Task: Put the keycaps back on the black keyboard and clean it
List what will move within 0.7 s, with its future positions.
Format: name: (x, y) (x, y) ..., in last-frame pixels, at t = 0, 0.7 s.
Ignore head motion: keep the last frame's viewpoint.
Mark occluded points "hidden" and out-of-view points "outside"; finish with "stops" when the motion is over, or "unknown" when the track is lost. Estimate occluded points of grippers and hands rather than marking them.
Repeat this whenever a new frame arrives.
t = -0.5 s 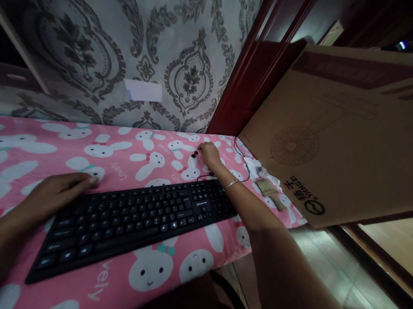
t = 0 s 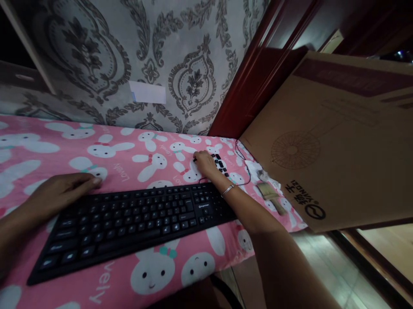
small black keycap: (194, 160) (194, 168)

